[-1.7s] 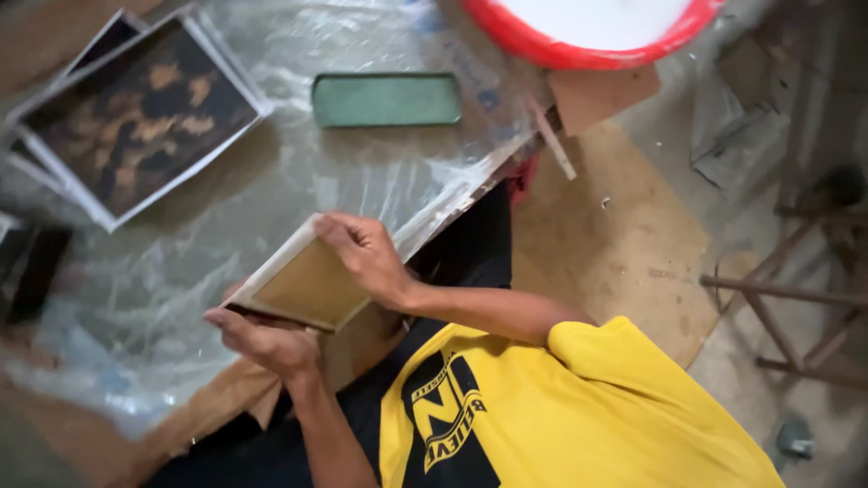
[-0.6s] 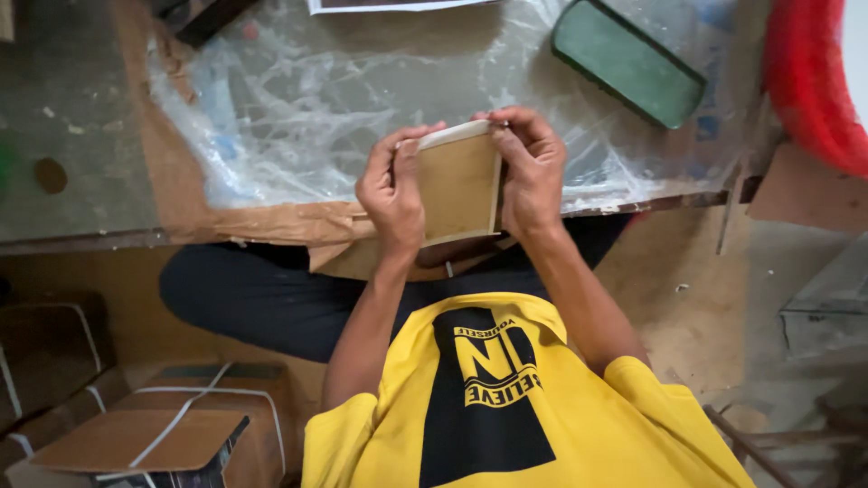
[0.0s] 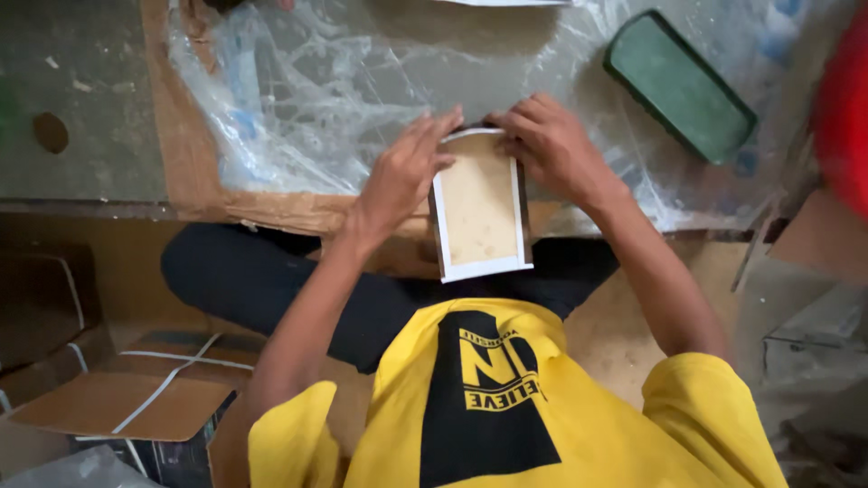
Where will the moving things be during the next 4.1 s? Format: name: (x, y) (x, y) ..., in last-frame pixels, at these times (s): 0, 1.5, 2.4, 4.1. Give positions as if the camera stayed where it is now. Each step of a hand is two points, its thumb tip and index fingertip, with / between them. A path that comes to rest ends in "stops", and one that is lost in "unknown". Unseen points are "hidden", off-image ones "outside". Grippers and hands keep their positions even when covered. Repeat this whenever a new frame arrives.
photo-wrapped cardboard panel: (480, 203) (495, 186) (469, 180) outside
left hand: (454, 156)/(458, 97) (423, 157)/(441, 168) (455, 155)/(460, 74) outside
right hand: (503, 149)/(495, 115) (573, 158)/(554, 164) (509, 140)/(498, 109) (616, 227)/(620, 208)

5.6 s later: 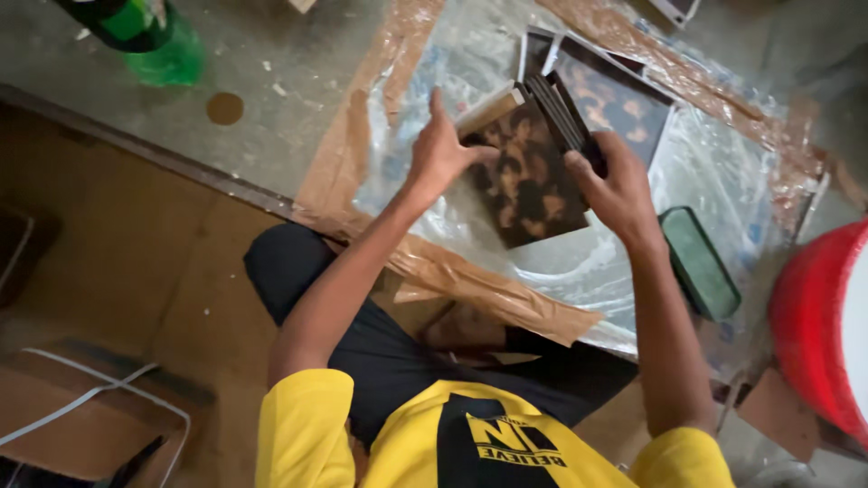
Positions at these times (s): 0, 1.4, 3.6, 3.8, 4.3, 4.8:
stack of dark photo-covered boards: (532, 165) (548, 152) (575, 168) (561, 171) (589, 166) (571, 162)
left hand: (495, 151)/(428, 84) (485, 133)/(485, 124) (542, 232)/(546, 208) (569, 230)/(575, 206) (516, 191)/(528, 163) (521, 190)/(529, 162)
right hand: (566, 156)/(585, 146) (585, 204)/(624, 190) (573, 210)/(550, 210) (563, 209)/(547, 215) (619, 204)/(599, 215) (612, 176)/(606, 174)

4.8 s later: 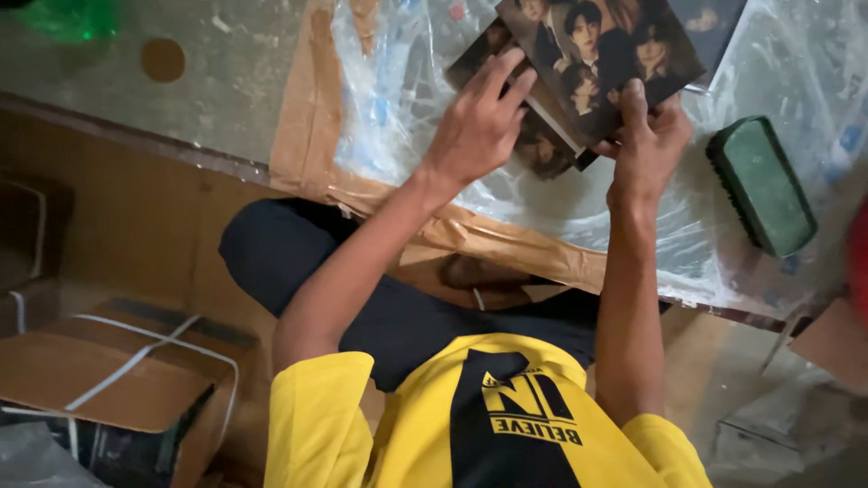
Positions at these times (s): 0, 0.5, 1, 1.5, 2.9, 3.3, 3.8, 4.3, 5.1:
stack of dark photo-covered boards: (583, 68) (584, 91) (584, 80) (623, 133) (600, 149) (583, 136) (593, 166) (572, 206) (562, 131)
left hand: (521, 111)/(529, 74) (529, 70)/(507, 38) (514, 74)/(500, 21) (566, 159)/(591, 47) (542, 170)/(562, 75) (527, 116)/(531, 99) (528, 124)/(550, 113) (559, 208)/(594, 165) (572, 191)/(577, 167)
right hand: (637, 83)/(629, 79) (625, 123)/(648, 136) (631, 110)/(654, 86) (647, 174)/(736, 120) (626, 200)/(696, 148) (646, 252)/(738, 184) (604, 274)/(670, 230) (673, 255)/(716, 211) (661, 121)/(620, 85)

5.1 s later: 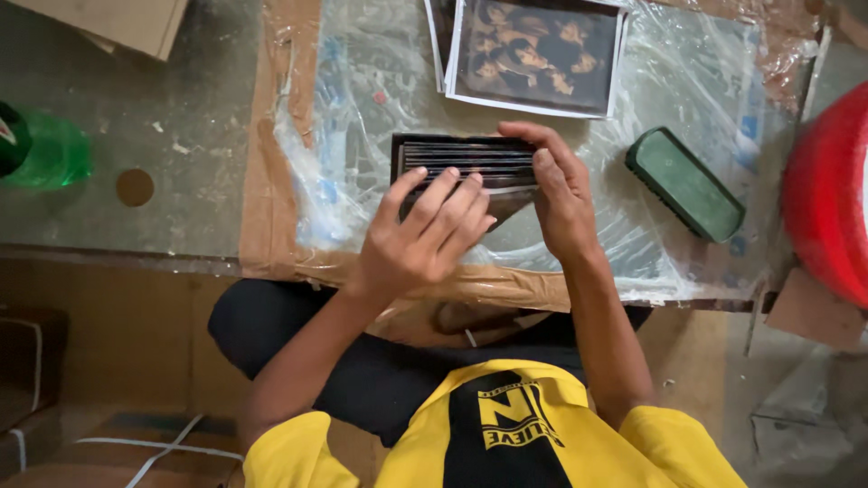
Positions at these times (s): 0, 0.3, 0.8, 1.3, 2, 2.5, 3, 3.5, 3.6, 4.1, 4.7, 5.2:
stack of dark photo-covered boards: (465, 169) (477, 177) (477, 175) (472, 190) (496, 221) (493, 224) (490, 228) (503, 222) (502, 223) (505, 232) (503, 237) (491, 242)
left hand: (484, 217)/(480, 196) (489, 233)/(489, 227) (476, 211)/(464, 184) (474, 215)/(420, 147) (488, 251)/(437, 165) (484, 251)/(444, 170) (476, 252)/(449, 178) (491, 264)/(448, 208) (489, 265)/(472, 229) (499, 265)/(454, 195) (479, 246)/(462, 210) (482, 263)/(442, 203)
right hand: (541, 148)/(508, 126) (533, 178)/(515, 146) (510, 187)/(510, 160) (581, 205)/(518, 170) (574, 255)/(574, 172) (562, 247)/(539, 196) (530, 253)/(541, 212) (530, 257)/(532, 179) (518, 252)/(522, 188) (511, 253)/(526, 216) (553, 273)/(528, 219) (489, 262)/(532, 225)

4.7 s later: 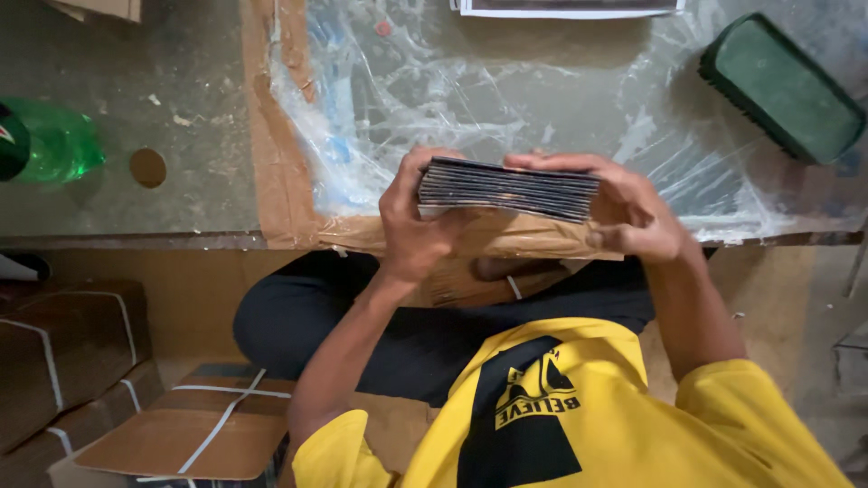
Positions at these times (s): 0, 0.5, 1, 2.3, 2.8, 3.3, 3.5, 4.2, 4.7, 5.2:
stack of dark photo-covered boards: (506, 191) (491, 199) (490, 189) (453, 181) (486, 151) outside outside outside stops
cardboard panel with white-edged photo: (570, 5) (570, 5) (570, 5) (570, 5) (570, 5) (570, 5) (570, 5) outside hidden outside
green oblong plastic tray: (783, 88) (783, 88) (783, 88) (783, 88) (783, 88) (783, 88) (783, 88) (783, 88) (794, 63) outside
left hand: (484, 202)/(456, 163) (487, 223)/(428, 159) (463, 206)/(440, 164) (447, 194)/(425, 153) (444, 189)/(428, 131) outside outside outside outside (681, 192)/(682, 172)
right hand: (571, 230)/(535, 166) (496, 220)/(544, 171) (491, 208)/(524, 157) (447, 223)/(433, 138) (528, 150)/(506, 82) (640, 198)/(705, 119) (703, 206)/(774, 136) (787, 265)/outside (796, 122)/(830, 71) (784, 197)/outside

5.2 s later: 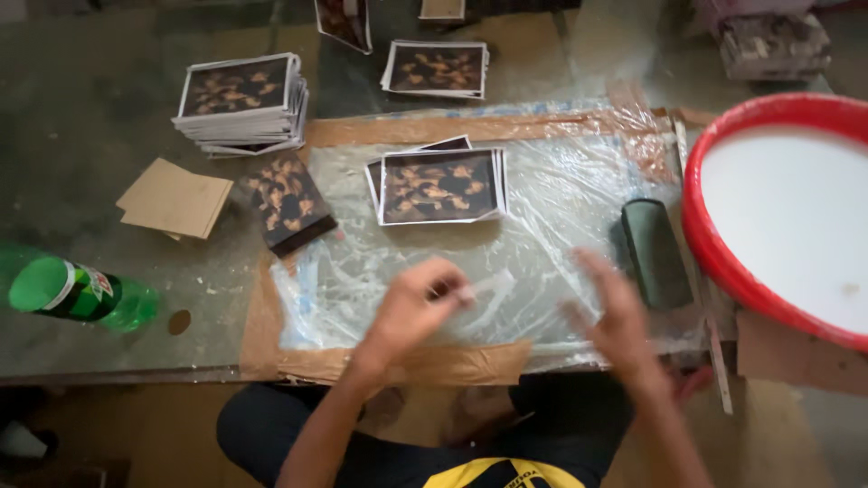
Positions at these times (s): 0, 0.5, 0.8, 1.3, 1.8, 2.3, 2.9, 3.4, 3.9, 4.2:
cardboard panel with white-edged photo: (468, 289) (442, 378) (445, 325) (448, 312) (440, 329) (432, 304) (457, 278) (453, 347) (453, 290) (451, 273)
left hand: (469, 293)/(465, 282) (426, 367)/(444, 340) (437, 307)/(435, 293) (444, 305)/(445, 282) (337, 330)/(339, 320) (372, 322)/(367, 305) (485, 335)/(457, 277) (436, 330)/(453, 322) (443, 287)/(438, 256) (440, 277)/(438, 247)
right hand: (564, 306)/(577, 258) (514, 346)/(497, 312) (477, 309)/(474, 290) (459, 304)/(451, 274) (468, 308)/(465, 285) (432, 344)/(415, 273) (513, 274)/(460, 272) (474, 328)/(452, 288) (480, 271)/(468, 255) (466, 277)/(453, 248)

